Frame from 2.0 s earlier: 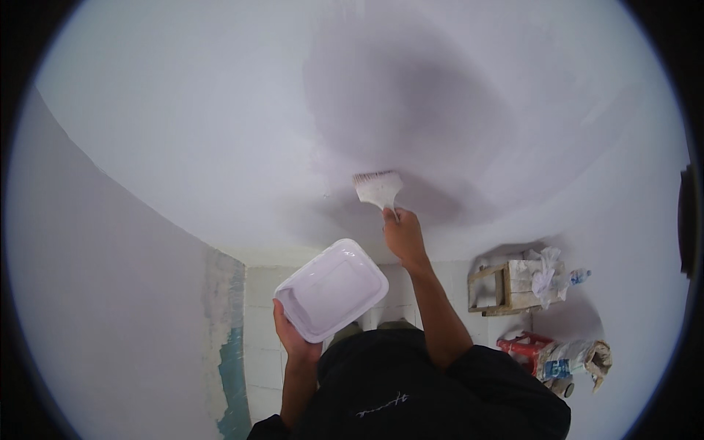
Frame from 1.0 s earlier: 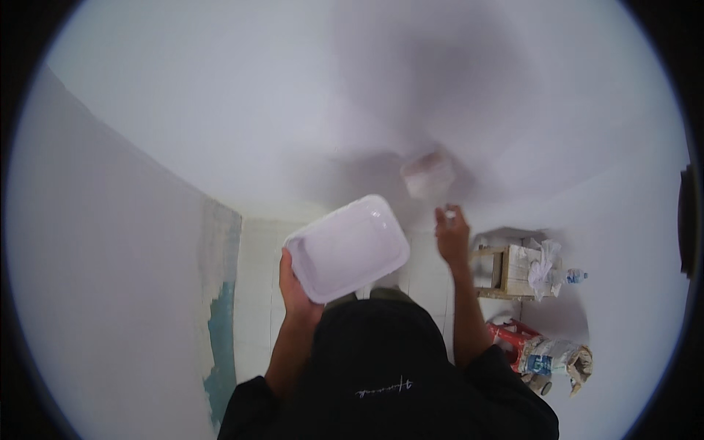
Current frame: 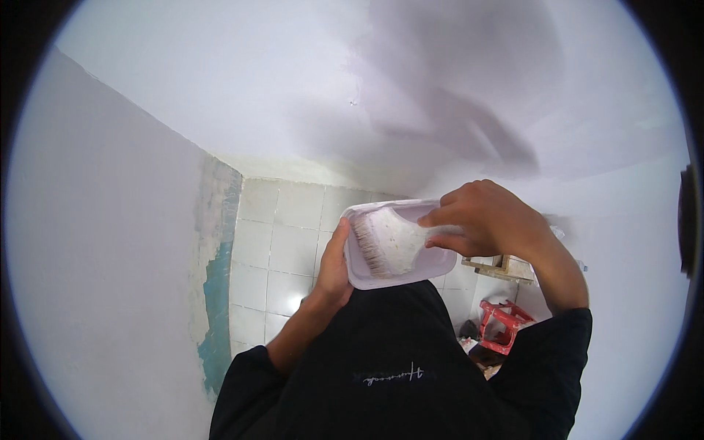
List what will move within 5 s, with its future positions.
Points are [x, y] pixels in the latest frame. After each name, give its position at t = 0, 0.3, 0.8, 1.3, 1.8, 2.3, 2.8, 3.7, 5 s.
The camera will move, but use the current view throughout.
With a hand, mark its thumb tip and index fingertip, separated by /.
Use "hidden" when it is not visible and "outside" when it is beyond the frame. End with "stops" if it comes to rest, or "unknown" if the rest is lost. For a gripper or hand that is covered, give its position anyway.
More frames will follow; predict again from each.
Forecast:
wide white paintbrush: [395, 240] [406, 241] [425, 233] [435, 235] [438, 243] [424, 242] [439, 241] [422, 218] [393, 114]
rectangular plastic paint tray: [396, 238] [410, 246] [408, 241] [405, 237] [409, 245] [413, 247] [402, 237] [383, 221] [299, 221]
right hand: [437, 244]/[428, 226] [445, 252]/[439, 231] [470, 256]/[467, 228] [478, 262]/[477, 236] [477, 261]/[477, 239] [464, 257]/[464, 238] [485, 265]/[486, 236] [461, 245]/[466, 226] [387, 145]/[378, 156]

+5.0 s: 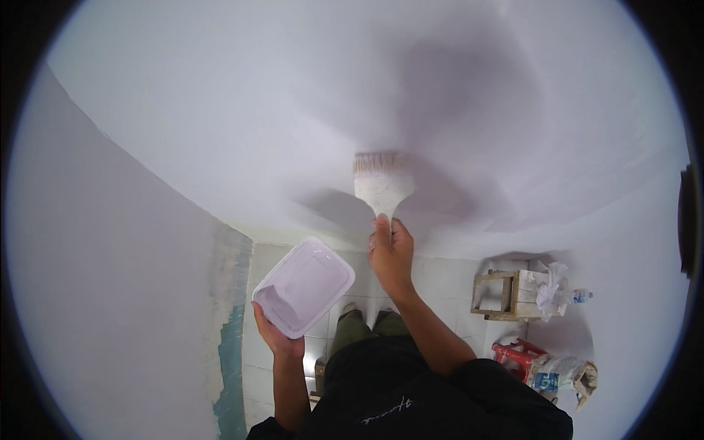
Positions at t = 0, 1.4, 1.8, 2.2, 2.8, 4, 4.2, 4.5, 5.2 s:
wide white paintbrush: [384, 187] [398, 124] [382, 192] [399, 119] [389, 153] [420, 74] [395, 165] [402, 119] [391, 164]
rectangular plastic paint tray: [304, 287] [276, 265] [281, 256] [274, 266] [292, 259] [294, 242] stops
left hand: [252, 303]/[269, 282] [224, 282]/[243, 258] [229, 267]/[250, 245] [218, 279]/[240, 258] [233, 270]/[255, 248] [242, 248]/[265, 228] stops
right hand: [379, 217]/[372, 226] [395, 166]/[377, 175] [378, 215]/[373, 221] [395, 165]/[381, 178] [388, 190]/[381, 207] [411, 126]/[398, 137] [389, 194]/[387, 203] [403, 162]/[394, 172] [385, 193]/[384, 198]

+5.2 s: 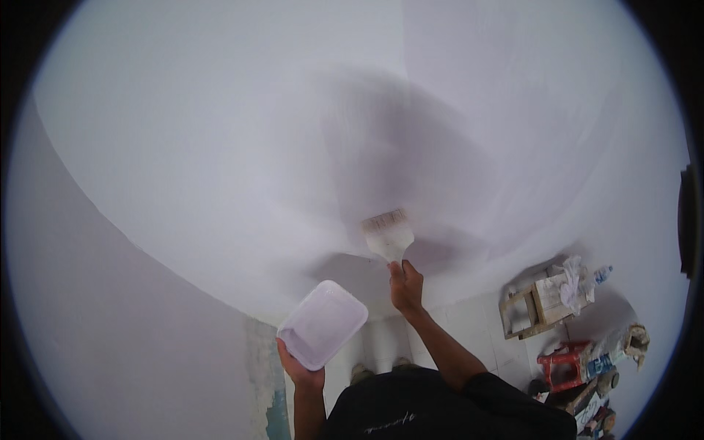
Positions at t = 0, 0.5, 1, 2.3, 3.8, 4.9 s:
wide white paintbrush: [389, 235] [370, 123] [383, 229] [399, 162] [375, 83] [335, 68]
right hand: [391, 261]/[392, 266] [382, 168]/[378, 188] [396, 257]/[398, 267] [416, 215]/[415, 176] [410, 157]/[401, 102] [395, 134]/[370, 95]

